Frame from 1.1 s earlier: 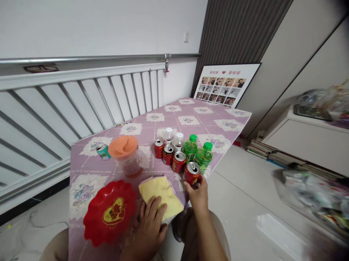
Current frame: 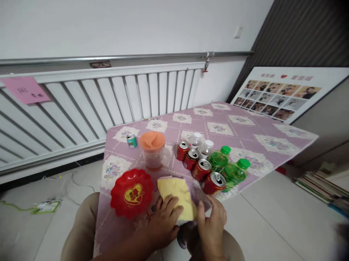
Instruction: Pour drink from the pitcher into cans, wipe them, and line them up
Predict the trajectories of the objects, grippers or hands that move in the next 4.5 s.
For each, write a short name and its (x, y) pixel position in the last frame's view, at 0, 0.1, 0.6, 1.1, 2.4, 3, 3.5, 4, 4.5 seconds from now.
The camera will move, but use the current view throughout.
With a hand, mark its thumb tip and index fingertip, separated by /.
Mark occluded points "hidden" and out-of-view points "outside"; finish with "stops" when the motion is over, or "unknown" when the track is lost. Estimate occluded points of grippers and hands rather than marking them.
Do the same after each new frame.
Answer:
small teal can: (132, 141) (132, 141) (132, 141) (132, 141) (128, 142) (126, 174) (129, 184) stops
left hand: (177, 225)/(182, 208) (179, 227)/(183, 205) (181, 227)/(182, 205) (156, 207)/(161, 206) (126, 145)/(129, 135) (125, 177)/(127, 163) (132, 188)/(127, 175) (127, 190)/(129, 172) (128, 191)/(128, 172)
right hand: (200, 202)/(203, 196) (187, 198)/(188, 192) (169, 182)/(167, 181) stops

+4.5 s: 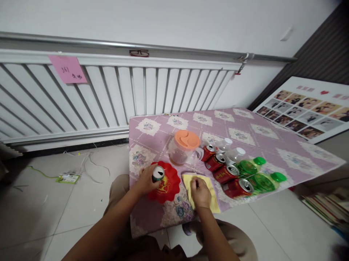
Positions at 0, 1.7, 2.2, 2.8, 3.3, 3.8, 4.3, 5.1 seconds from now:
clear pitcher with orange lid: (184, 148) (194, 154) (190, 172) (191, 172) (193, 177) (189, 179) (191, 181) (187, 179)
right hand: (194, 180)/(191, 179) (213, 148)/(216, 160) (203, 162)/(207, 168) (204, 163)/(208, 169) (205, 168)/(211, 174) (197, 168)/(201, 173) (192, 169)/(199, 174) (186, 168)/(193, 171)

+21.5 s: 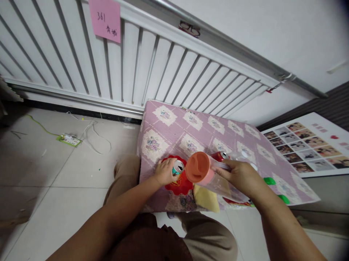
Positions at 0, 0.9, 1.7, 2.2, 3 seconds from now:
clear pitcher with orange lid: (213, 176) (212, 176) (212, 178) (218, 181) (236, 161)
right hand: (212, 165)/(220, 172) (211, 164)/(220, 173) (214, 168)/(221, 174) (236, 176)/(235, 179) (264, 168)/(251, 178)

